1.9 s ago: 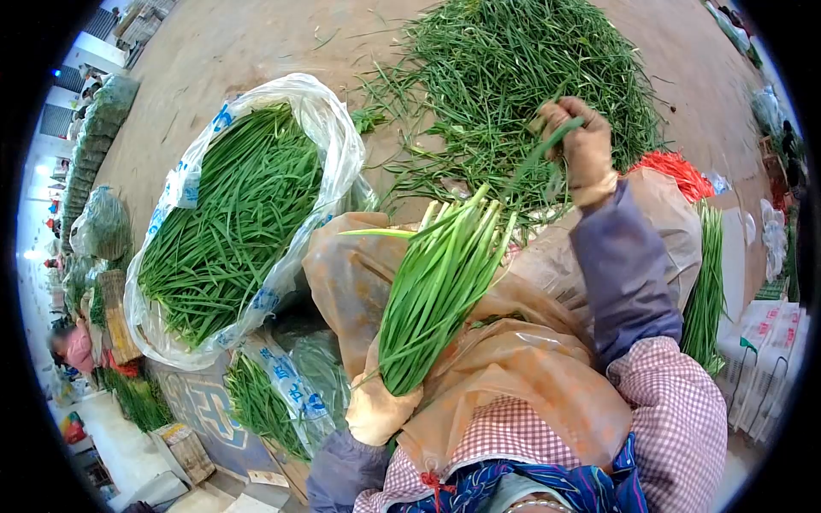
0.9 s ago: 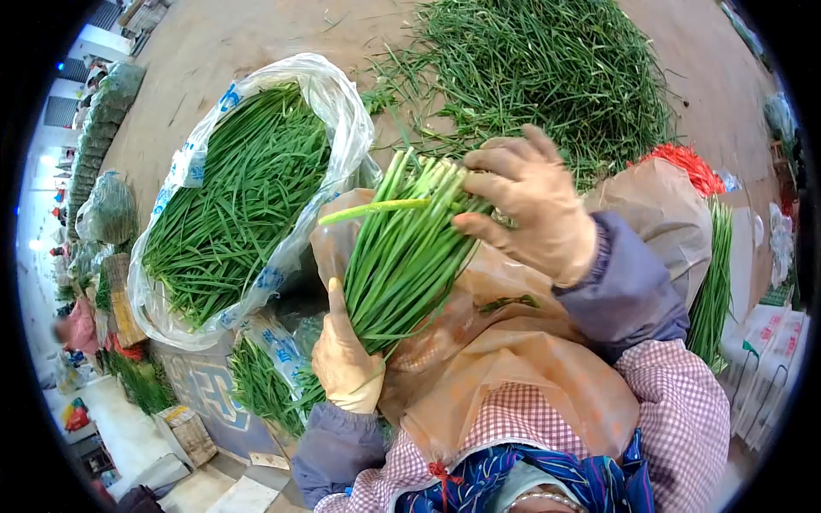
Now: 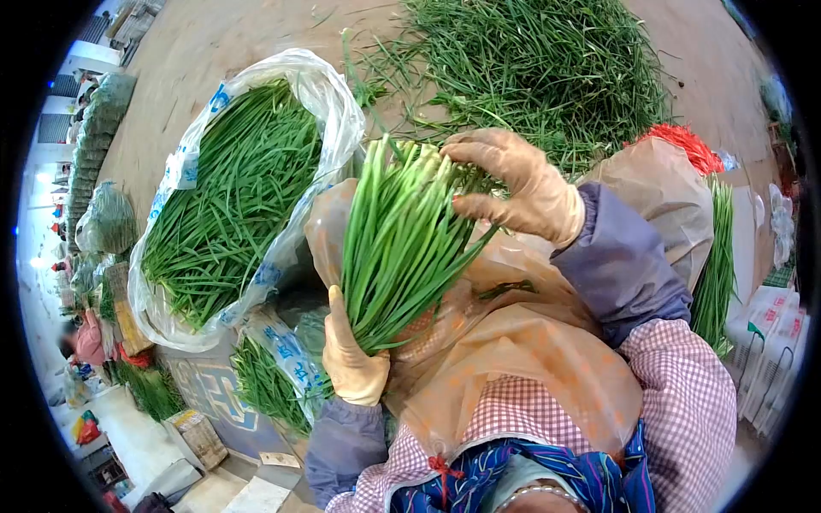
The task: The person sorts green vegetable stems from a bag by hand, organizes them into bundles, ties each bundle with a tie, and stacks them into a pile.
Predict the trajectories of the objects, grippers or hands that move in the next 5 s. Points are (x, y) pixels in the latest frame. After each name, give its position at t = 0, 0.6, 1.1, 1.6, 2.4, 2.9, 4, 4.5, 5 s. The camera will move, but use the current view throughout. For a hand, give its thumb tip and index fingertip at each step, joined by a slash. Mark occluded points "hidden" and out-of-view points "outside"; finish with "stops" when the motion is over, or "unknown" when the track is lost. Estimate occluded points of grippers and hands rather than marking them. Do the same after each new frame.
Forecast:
large bunch of green chives: (402, 248) (407, 248) (408, 244) (417, 242) (425, 248) (431, 253) (471, 264) (498, 255) (497, 264)
left hand: (381, 329)/(332, 287) (386, 327)/(331, 285) (381, 321)/(348, 291) (383, 321)/(350, 287) (379, 327)/(358, 282) (380, 330)/(358, 284) (440, 399)/(408, 311) (549, 277)/(478, 171) (472, 262)/(479, 237)
right hand: (461, 208)/(453, 154) (506, 113)/(513, 107) (453, 197)/(446, 188) (444, 167)/(437, 150) (448, 151)/(434, 120) (470, 99)/(464, 91) (497, 149)/(435, 164) (515, 159)/(459, 169) (621, 87)/(599, 76)

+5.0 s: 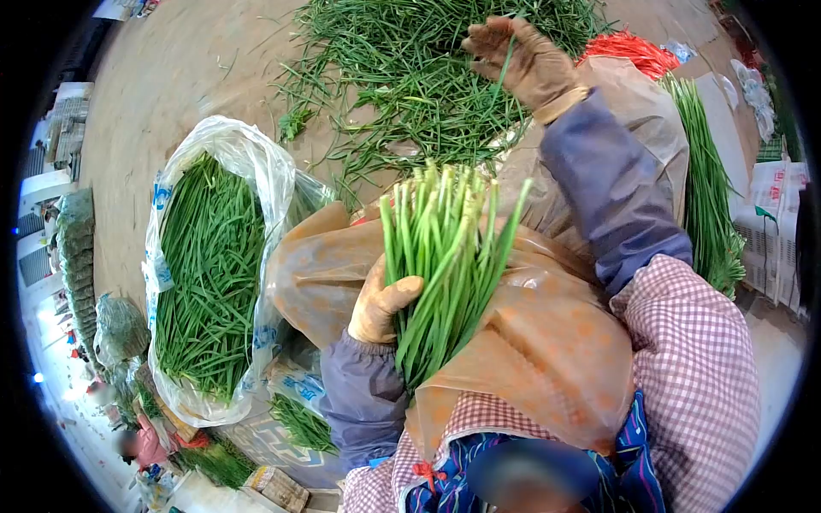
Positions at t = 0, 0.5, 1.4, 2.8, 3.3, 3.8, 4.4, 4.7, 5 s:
large bunch of green chives: (446, 269) (431, 279) (418, 287) (505, 204) (556, 167) (686, 119) (754, 128) (745, 157) (703, 159)
small bunch of green chives: hidden hidden hidden (590, 195) (771, 216) (720, 125) (739, 175) stops
left hand: (414, 282)/(423, 244) (411, 276)/(414, 232) (427, 294)/(408, 231) (459, 106)/(473, 106) outside (684, 31)/(660, 15) unknown
right hand: (521, 22)/(491, 21) (421, 151)/(378, 178) (368, 219)/(376, 162) (562, 109)/(561, 86) unknown

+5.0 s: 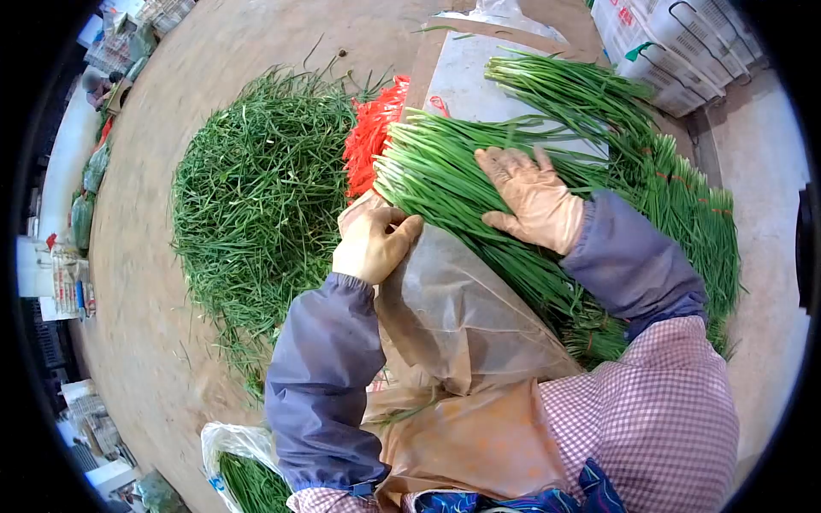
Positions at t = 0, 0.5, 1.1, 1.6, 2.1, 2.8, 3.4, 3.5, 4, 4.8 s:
large bunch of green chives: (488, 186) (503, 179) (504, 180) (504, 180) (504, 180) (495, 219) (504, 203) stops
small bunch of green chives: (564, 90) (564, 90) (564, 90) (564, 90) (564, 90) (564, 90) (556, 86) (553, 85) (545, 91) (544, 85)
red plastic tie: hidden (420, 242) (402, 249) (451, 177) (417, 191) (426, 183) (404, 195) stops
left hand: (422, 223)/(411, 221) (397, 221)/(411, 217) (414, 211)/(427, 208) (361, 200)/(370, 193) (432, 227)/(433, 222) (440, 226)/(443, 224) unknown
right hand: (487, 216)/(486, 151) (465, 235)/(456, 172) (434, 260)/(421, 244) (442, 219)/(445, 216) (439, 157)/(443, 154) (437, 164)/(454, 146) (539, 69)/(542, 57) (534, 71)/(538, 43) (531, 88)/(522, 53) (534, 50)/(534, 37)

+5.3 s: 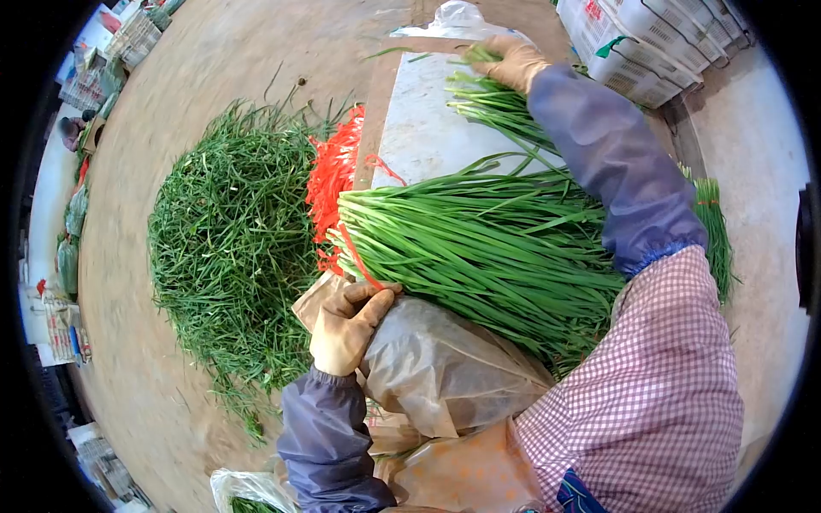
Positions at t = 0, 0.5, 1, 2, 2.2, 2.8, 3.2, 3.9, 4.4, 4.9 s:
large bunch of green chives: (468, 244) (468, 244) (468, 244) (468, 244) (468, 244) (468, 244) (468, 244) (468, 244) (459, 281) (462, 259)
small bunch of green chives: (503, 108) (512, 109) (518, 105) (551, 109) (550, 103) (538, 106) (532, 115) (524, 126) stops
red plastic tie: (358, 259) (359, 257) (350, 250) (328, 233) (328, 233) (328, 233) (328, 233) (328, 233) (328, 233) (355, 253)
left hand: (388, 298)/(394, 287) (390, 296)/(394, 285) (474, 162)/(482, 96) (494, 131)/(498, 95) (495, 145)/(495, 105) (492, 153)/(489, 110) (489, 153)/(488, 111) (381, 92)/(374, 67) (352, 304)/(349, 293) (389, 281)/(378, 275)
right hand: (472, 68)/(473, 52) (481, 79)/(481, 55) (489, 54)/(494, 52) (709, 18)/(702, 31) (642, 37)/(626, 50) (635, 35)/(627, 37) (519, 60)/(516, 52) (504, 148)/(493, 136) (336, 232)/(340, 173) (424, 256)/(401, 201)

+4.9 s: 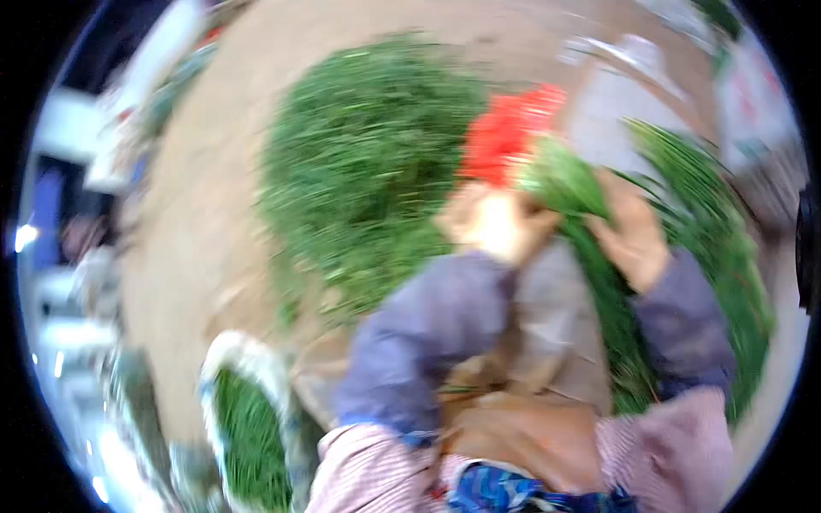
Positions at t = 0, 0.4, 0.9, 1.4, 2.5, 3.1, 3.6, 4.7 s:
large bunch of green chives: (597, 244) (580, 217) (613, 230) (620, 235) (633, 251) (633, 251) (622, 254) (642, 209)
red plastic tie: (553, 183) (567, 205) (583, 234) (617, 220) (614, 204) (617, 195) (619, 188) (601, 217)
left hand: (562, 220)/(549, 214) (534, 219)/(529, 213) (573, 261)/(565, 247) (591, 244)/(595, 232) (615, 232)/(608, 225) (640, 226)/(625, 223) (615, 214)/(602, 207) (579, 219)/(600, 152)
right hand: (591, 217)/(597, 166) (584, 216)/(596, 167) (575, 248)/(597, 193) (599, 132)/(602, 130) (615, 187)/(614, 179) (613, 193)/(613, 185) (614, 202)/(606, 196) (605, 263)/(595, 274)

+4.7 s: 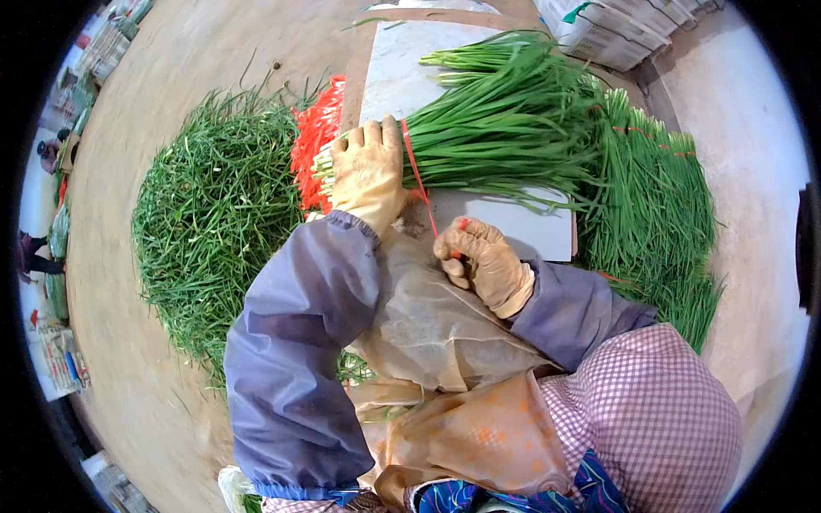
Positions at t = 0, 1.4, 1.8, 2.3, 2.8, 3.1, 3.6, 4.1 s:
large bunch of green chives: (468, 141) (487, 148) (476, 145) (501, 104) (425, 128) (460, 180) (454, 152) (495, 133)
red plastic tie: (418, 182) (419, 190) (412, 169) hidden hidden hidden (397, 158) (421, 189)
left hand: (411, 192)/(392, 114) (422, 194)/(394, 111) (443, 203)/(417, 141) (472, 248)/(382, 65) (382, 261)/(401, 108) (395, 212)/(355, 131) (400, 228)/(377, 125) (409, 195)/(393, 117)
right hand: (452, 224)/(449, 242) (456, 231)/(455, 217) (411, 223)/(408, 231) (520, 191)/(508, 169) (432, 194)/(441, 181) (394, 225)/(394, 234) (427, 192)/(423, 203) (431, 249)/(427, 268)

